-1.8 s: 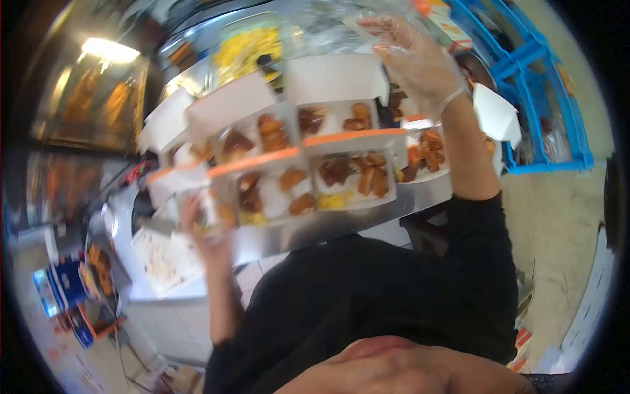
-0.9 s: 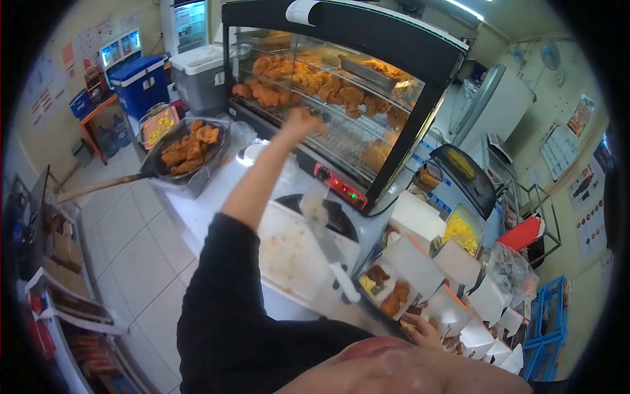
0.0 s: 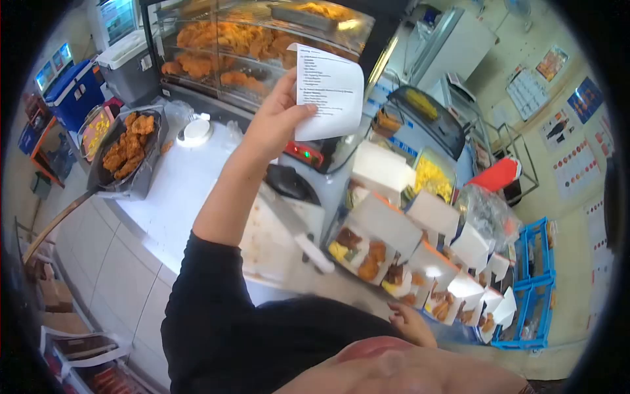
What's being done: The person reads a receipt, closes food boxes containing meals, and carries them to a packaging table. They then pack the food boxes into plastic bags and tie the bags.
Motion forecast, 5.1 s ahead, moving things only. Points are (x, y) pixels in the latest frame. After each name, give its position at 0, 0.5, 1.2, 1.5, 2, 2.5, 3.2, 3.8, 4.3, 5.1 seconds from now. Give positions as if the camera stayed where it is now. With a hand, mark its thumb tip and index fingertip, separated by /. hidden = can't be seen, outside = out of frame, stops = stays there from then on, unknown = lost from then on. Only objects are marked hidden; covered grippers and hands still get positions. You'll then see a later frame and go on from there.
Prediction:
white printed receipt: (328, 92) (498, 272) (520, 339) (506, 358) (491, 382) (488, 393) (487, 390) outside hidden hidden
orange and blue meal box: (408, 279) (408, 279) (408, 279) (408, 279) (408, 279) (408, 279) (408, 279) (408, 279) (408, 272) (400, 319)
left hand: (314, 106)/(309, 66) (478, 275)/(491, 229) (511, 341)/(525, 315) (498, 361)/(511, 341) (477, 385)/(494, 366) outside/(495, 380) (476, 391)/(494, 377) (415, 321)/(415, 313) (427, 296)/(413, 292) (398, 324)/(404, 318)
right hand: (391, 319)/(392, 304) (422, 355)/(424, 343) (454, 379)/(458, 370) (484, 380)/(496, 366) (480, 390)/(499, 379) outside/(496, 393) outside/(493, 391) outside (447, 326)/(446, 321) (442, 332)/(440, 327)

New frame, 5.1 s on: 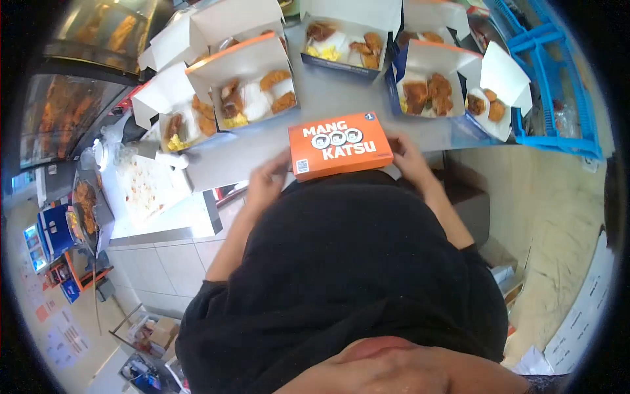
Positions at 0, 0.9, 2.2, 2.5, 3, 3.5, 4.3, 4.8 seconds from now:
orange and blue meal box: (340, 146) (341, 142) (352, 86) (363, 97) (363, 97) (363, 97) (335, 94) (372, 104)
orange and blue meal box: (428, 91) (428, 91) (419, 125) (404, 134) (416, 131) (410, 124) (390, 91) (362, 76)
left hand: (281, 169)/(287, 157) (307, 128)/(307, 123) (351, 123)/(351, 97) (370, 135)/(364, 122) (390, 132)/(371, 126) (399, 151)/(412, 130) (340, 130)/(346, 116) (395, 117)/(399, 111)
right hand: (387, 144)/(381, 137) (383, 137)/(382, 113) (458, 146)/(458, 135) (455, 117)/(458, 103) (457, 117)/(451, 119) (435, 144)/(423, 127) (428, 123)/(401, 78) (498, 129)/(506, 120)

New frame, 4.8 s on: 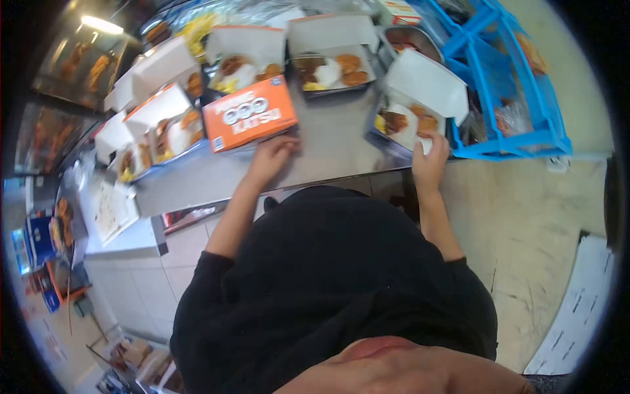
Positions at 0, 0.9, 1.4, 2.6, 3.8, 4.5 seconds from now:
orange and blue meal box: (411, 118) (365, 159) (365, 157) (352, 142) hidden hidden
orange and blue meal box: (333, 67) (333, 67) (333, 67) (339, 72) (367, 136) (367, 130)
left hand: (289, 147)/(296, 141) (320, 175)/(325, 165) (333, 168)/(318, 143) (337, 173)/(347, 156) (299, 121)/(301, 126) (338, 156)/(353, 133)
right hand: (417, 143)/(426, 131) (409, 155)/(404, 149) (404, 155)/(408, 142) (374, 82)/(374, 88) (413, 101)/(399, 109) (386, 152)/(375, 134)

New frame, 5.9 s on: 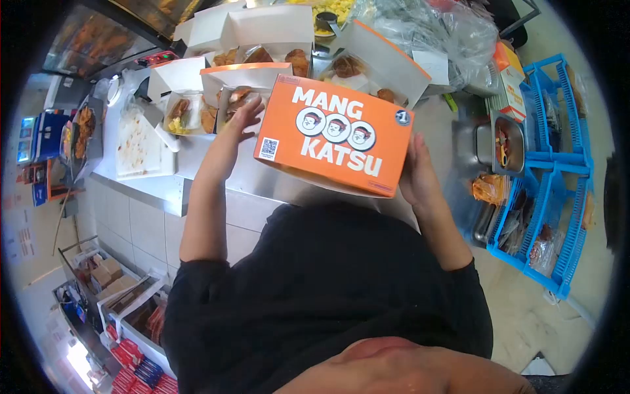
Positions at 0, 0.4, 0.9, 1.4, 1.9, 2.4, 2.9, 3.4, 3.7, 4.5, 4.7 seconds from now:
orange and blue meal box: hidden (349, 125) (359, 157) (358, 330) (350, 360) (343, 383) outside hidden hidden hidden hidden
orange and blue meal box: hidden (357, 116) (363, 154) (355, 341) (349, 372) (345, 393) outside hidden hidden hidden hidden
orange and blue meal box: hidden (371, 121) (360, 167) (346, 358) outside (343, 391) outside hidden hidden hidden hidden
orange and blue meal box: (335, 135) (376, 164) (346, 198) (308, 376) outside outside outside stops
orange and blue meal box: (369, 74) (369, 74) (369, 74) (369, 74) (369, 74) (369, 74) (369, 74) (363, 90) (372, 106) (397, 205) (398, 205)
left hand: (241, 108)/(259, 101) (285, 135)/(298, 140) (256, 148)/(258, 154) (313, 249)/(310, 238) (342, 351)/(341, 340) (375, 388)/(375, 381) (335, 354)/(337, 346) (249, 181)/(257, 177) (271, 177)/(278, 167) (351, 190)/(350, 190) (356, 176)/(352, 173)
right hand: (418, 132)/(393, 119) (417, 154)/(397, 151) (407, 207)/(404, 185) (344, 391)/(364, 363) outside outside outside (370, 130)/(381, 128) (387, 147)/(396, 143) (441, 200)/(435, 194) (445, 199)/(437, 195)

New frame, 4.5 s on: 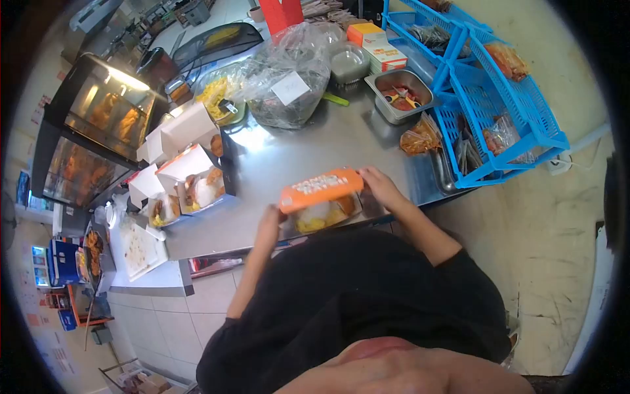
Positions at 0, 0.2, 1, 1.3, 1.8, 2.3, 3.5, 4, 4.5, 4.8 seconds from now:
orange and blue meal box: (322, 200) (321, 200) (323, 200) (321, 200) (324, 200) (325, 197) (352, 138) stops
orange and blue meal box: (199, 184) (199, 184) (199, 184) (199, 184) (199, 184) (199, 184) (289, 204) (286, 206) (283, 199) (281, 201)
left hand: (275, 207)/(283, 211) (271, 194)/(277, 197) (289, 211)/(289, 203) (290, 197)/(286, 198) (295, 203)/(285, 187) (303, 228)/(316, 209) (241, 216)/(249, 208) (253, 216)/(244, 190) (262, 221)/(274, 209) (260, 221)/(269, 210)
right hand: (361, 173)/(356, 174) (356, 169)/(354, 172) (354, 195)/(356, 184) (343, 222)/(328, 198) (345, 225)/(331, 201) (349, 221)/(333, 209) (320, 203)/(318, 200) (311, 206)/(325, 188) (305, 222)/(291, 206) (294, 224)/(267, 192)

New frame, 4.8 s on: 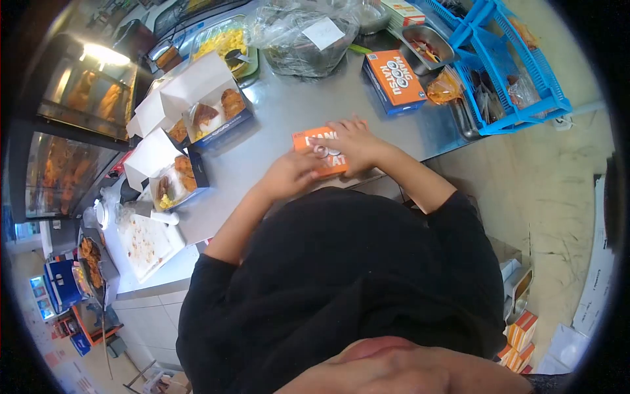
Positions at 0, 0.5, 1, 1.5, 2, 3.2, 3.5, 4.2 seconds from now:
orange and blue meal box: (330, 150) (399, 67) (402, 73) stops
orange and blue meal box: (214, 110) (235, 120) (318, 154) (320, 155) (317, 146) (424, 60) stops
orange and blue meal box: (172, 179) (172, 179) (172, 179) (172, 179) (172, 179) (318, 143) (332, 142) (330, 144)
left hand: (312, 174)/(322, 161) (273, 146)/(268, 124) (270, 177)/(270, 167) (288, 169)/(271, 154) (303, 169)/(310, 150) (258, 149)/(259, 140) (284, 143)/(286, 137) (269, 146)/(263, 131)
right hand: (348, 174)/(316, 140) (394, 79)/(409, 56) (367, 141)/(361, 130) (352, 147)/(356, 140) (341, 168)/(323, 148) (367, 115)/(354, 104) (378, 122)/(371, 117) (385, 125)/(382, 113)

